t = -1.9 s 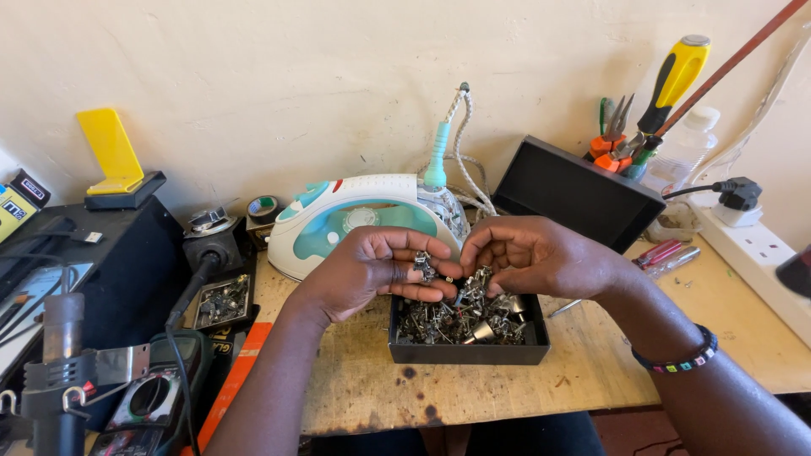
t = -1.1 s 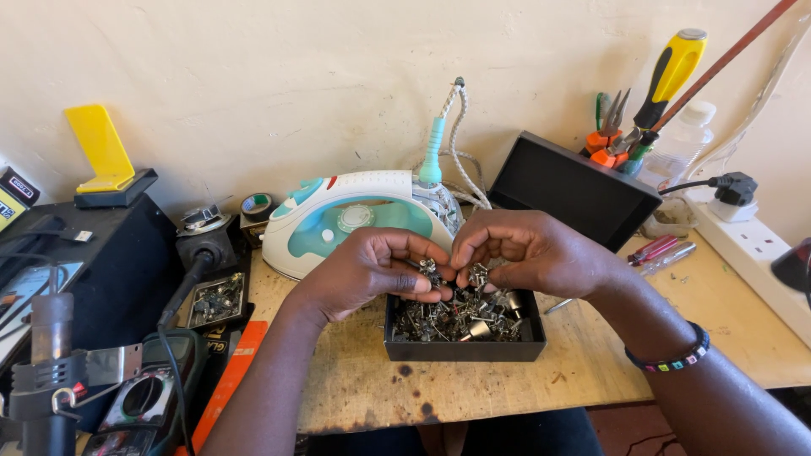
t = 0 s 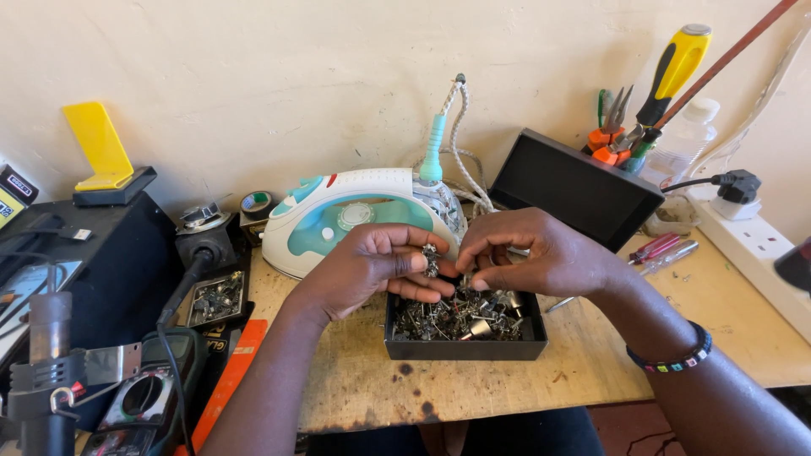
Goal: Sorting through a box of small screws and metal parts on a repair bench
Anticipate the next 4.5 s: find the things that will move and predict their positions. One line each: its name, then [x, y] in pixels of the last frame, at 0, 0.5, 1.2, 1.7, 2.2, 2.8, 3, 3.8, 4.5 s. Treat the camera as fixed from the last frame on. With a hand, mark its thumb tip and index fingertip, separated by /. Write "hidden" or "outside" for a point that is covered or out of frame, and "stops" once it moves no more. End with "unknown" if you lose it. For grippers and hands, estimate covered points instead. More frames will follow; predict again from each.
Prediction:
small clump of screws: [431, 260] [449, 258] [452, 262] [449, 262] [447, 260] [441, 268] [434, 282] hidden hidden
left hand: [430, 265]/[451, 248] [439, 260]/[461, 249] [441, 267]/[451, 256] [434, 260]/[450, 252] [434, 247]/[451, 247] [437, 258]/[441, 258] [435, 272]/[434, 270] [444, 292]/[438, 285] [439, 272]/[438, 277]
right hand: [467, 283]/[453, 266] [451, 277]/[449, 259] [457, 275]/[453, 257] [464, 267]/[453, 254] [464, 264]/[449, 251] [474, 279]/[455, 280] [475, 302]/[449, 290] [490, 313]/[454, 299] [469, 330]/[432, 306]

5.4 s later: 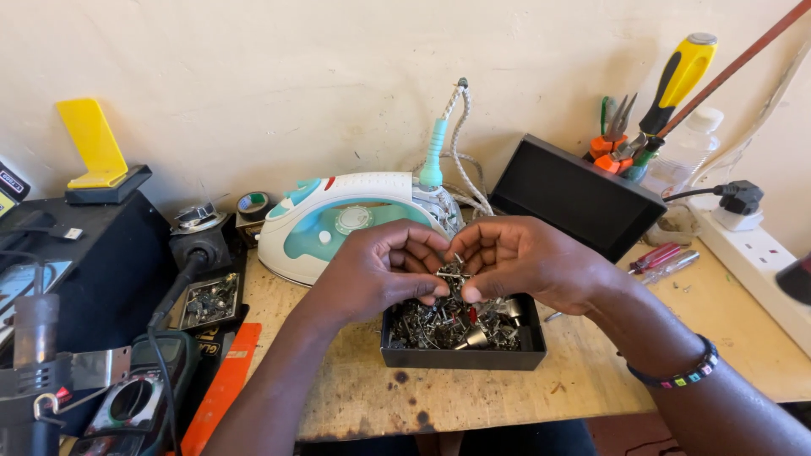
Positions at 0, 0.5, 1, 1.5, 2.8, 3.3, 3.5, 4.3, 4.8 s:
small silvery metal strip: hidden hidden hidden hidden [454, 287] [445, 279] [441, 279] [441, 274] [440, 272]
left hand: [447, 294]/[449, 249] [447, 297]/[443, 254] [439, 281]/[441, 266] [432, 275]/[441, 268] [443, 285]/[450, 265] [438, 276]/[451, 262] [435, 263]/[451, 261] [434, 278]/[448, 267] [434, 273]/[444, 266]
right hand: [466, 298]/[453, 264] [464, 296]/[452, 255] [463, 295]/[449, 257] [468, 288]/[454, 255] [471, 273]/[453, 252] [467, 269]/[448, 254] [466, 272]/[449, 255] [469, 268]/[452, 257] [465, 284]/[448, 276]

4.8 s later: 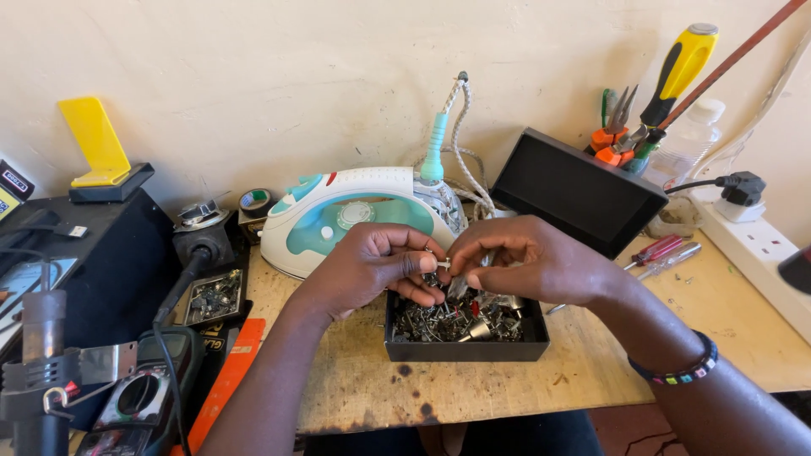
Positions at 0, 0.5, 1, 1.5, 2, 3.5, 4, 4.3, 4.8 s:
small silvery metal strip: [442, 265] [447, 263] [451, 260] [454, 257] [446, 253] [446, 243] [450, 245] [453, 247] [457, 249]
left hand: [436, 266]/[446, 259] [447, 280]/[449, 262] [449, 291]/[449, 266] [442, 272]/[449, 234] [435, 262]/[442, 232] [437, 241]/[441, 235] [442, 251]/[447, 243] [443, 249]/[447, 242] [455, 254]/[457, 235]
right hand: [467, 277]/[450, 269] [454, 265]/[451, 257] [456, 260]/[454, 253] [460, 268]/[457, 255] [464, 255]/[451, 249] [463, 237]/[454, 239] [455, 251]/[454, 250] stops

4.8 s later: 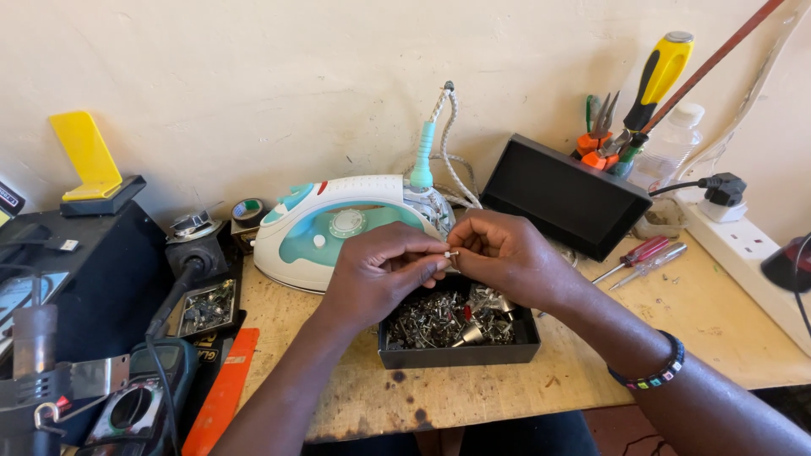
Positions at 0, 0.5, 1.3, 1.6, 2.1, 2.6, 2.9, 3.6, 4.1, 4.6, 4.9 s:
small silvery metal strip: [447, 255] [444, 243] [445, 238] [443, 237] [443, 239] [441, 237] [444, 239] [440, 233] [436, 202] [434, 206] [449, 200]
left hand: [446, 259]/[448, 241] [442, 248]/[444, 235] [441, 242]/[443, 232] [440, 240]/[442, 228] [442, 245]/[444, 234] [440, 242]/[442, 234] [441, 244]/[444, 234] [433, 238]/[437, 229] [430, 209]/[432, 200] [427, 216]/[429, 204] [441, 201]/[445, 196]
right hand: [450, 255]/[447, 254] [445, 255]/[444, 250] [446, 253]/[443, 244] [443, 246]/[438, 246] [448, 250]/[443, 242] [447, 257]/[442, 246] [447, 249]/[441, 244] [449, 246]/[442, 246] [437, 218]/[434, 207] [441, 211]/[434, 208] [453, 203]/[449, 209]

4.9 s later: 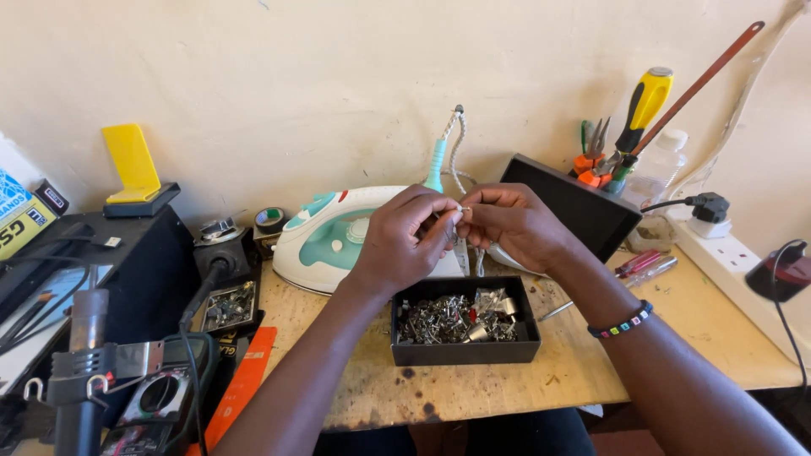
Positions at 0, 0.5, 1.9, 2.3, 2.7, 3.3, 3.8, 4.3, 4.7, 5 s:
small silvery metal strip: [459, 209] [455, 224] stops
left hand: [452, 209]/[455, 204] [454, 228]/[451, 221] stops
right hand: [461, 212]/[457, 217] [455, 239]/[453, 228] [465, 228]/[464, 219] [464, 231]/[462, 219] [458, 228]/[458, 215] [467, 228]/[465, 224] [463, 234]/[462, 222] [464, 228]/[461, 217] [462, 228]/[457, 218] [471, 230]/[461, 219]

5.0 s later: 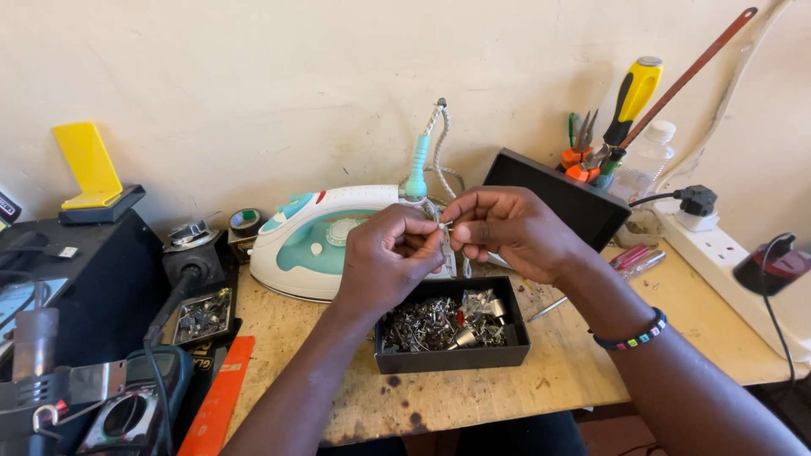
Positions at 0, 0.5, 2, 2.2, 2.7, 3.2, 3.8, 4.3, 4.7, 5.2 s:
small silvery metal strip: [441, 227] [443, 228] [442, 228] [442, 224] [441, 224] [441, 256] [441, 294] [432, 303] [426, 309] [425, 312]
tiny screw: [449, 224] [450, 225] hidden hidden hidden [479, 222] hidden hidden hidden hidden
left hand: [441, 231]/[435, 226] [443, 233]/[436, 227] [443, 232]/[437, 229] [446, 231]/[439, 229] [443, 234]/[440, 226] [437, 254]/[446, 240] [439, 286]/[448, 281] [430, 295]/[440, 293] [421, 304]/[430, 298] [420, 311]/[429, 302]
right hand: [458, 234]/[448, 221] [454, 232]/[449, 221] [446, 230]/[445, 218] [450, 218]/[444, 213] [453, 218]/[443, 225] [487, 228]/[485, 217] [667, 276]/[648, 273] [674, 268]/[656, 271] [664, 272]/[650, 272] [655, 279]/[657, 274]

